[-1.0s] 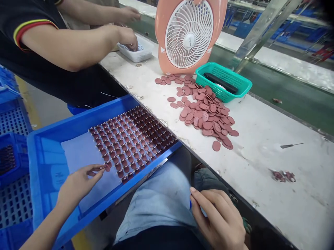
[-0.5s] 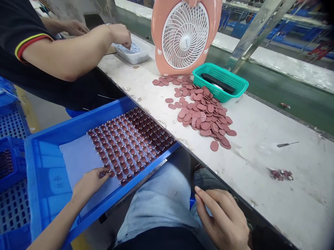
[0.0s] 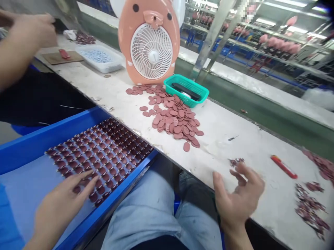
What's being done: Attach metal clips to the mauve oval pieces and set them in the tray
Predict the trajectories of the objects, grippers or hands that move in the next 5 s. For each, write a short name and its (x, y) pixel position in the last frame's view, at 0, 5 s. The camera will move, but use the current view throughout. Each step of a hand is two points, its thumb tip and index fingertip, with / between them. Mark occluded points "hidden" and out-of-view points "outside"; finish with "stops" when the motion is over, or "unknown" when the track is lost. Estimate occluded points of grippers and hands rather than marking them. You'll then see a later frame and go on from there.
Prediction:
right hand: (212, 172)/(235, 162) (216, 157)/(216, 138)

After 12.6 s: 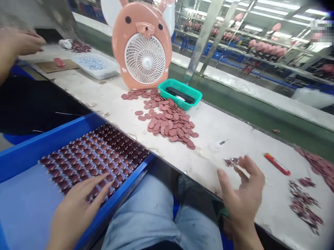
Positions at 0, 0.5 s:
left hand: (118, 180)/(118, 171) (191, 171)/(192, 152)
right hand: (216, 170)/(240, 158) (210, 158)/(213, 153)

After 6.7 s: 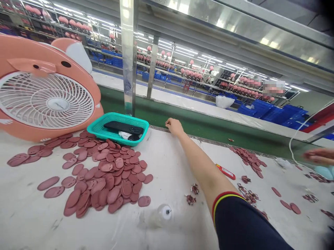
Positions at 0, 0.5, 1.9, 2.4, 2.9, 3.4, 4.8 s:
metal clip: (168, 125) outside hidden hidden hidden hidden outside
right hand: (164, 123)/(166, 121) outside unknown

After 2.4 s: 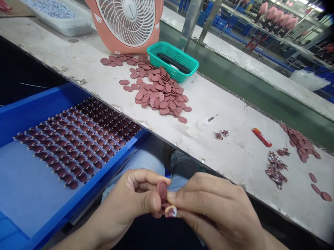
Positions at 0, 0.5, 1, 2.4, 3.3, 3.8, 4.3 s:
mauve oval piece: (162, 192) (160, 187) (160, 179) (134, 146) (70, 193) (75, 195) hidden
metal clip: (171, 210) (166, 197) (166, 182) (131, 155) (66, 195) (77, 194) hidden
left hand: (164, 198)/(167, 187) (164, 184)/(168, 185) (163, 174)/(167, 181) (136, 163)/(129, 159) (67, 191)/(69, 193) (75, 193)/(78, 195) (94, 156)/(95, 152)
right hand: (176, 213)/(167, 206) (171, 203)/(164, 193) (171, 187)/(164, 188) (137, 162)/(134, 154) (149, 179)/(144, 178) (152, 177)/(147, 176) (197, 146)/(217, 133)

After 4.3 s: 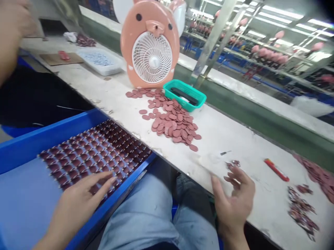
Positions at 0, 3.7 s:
mauve oval piece: (194, 148) (178, 211)
left hand: (113, 180)/(114, 175) (189, 217)/(184, 198)

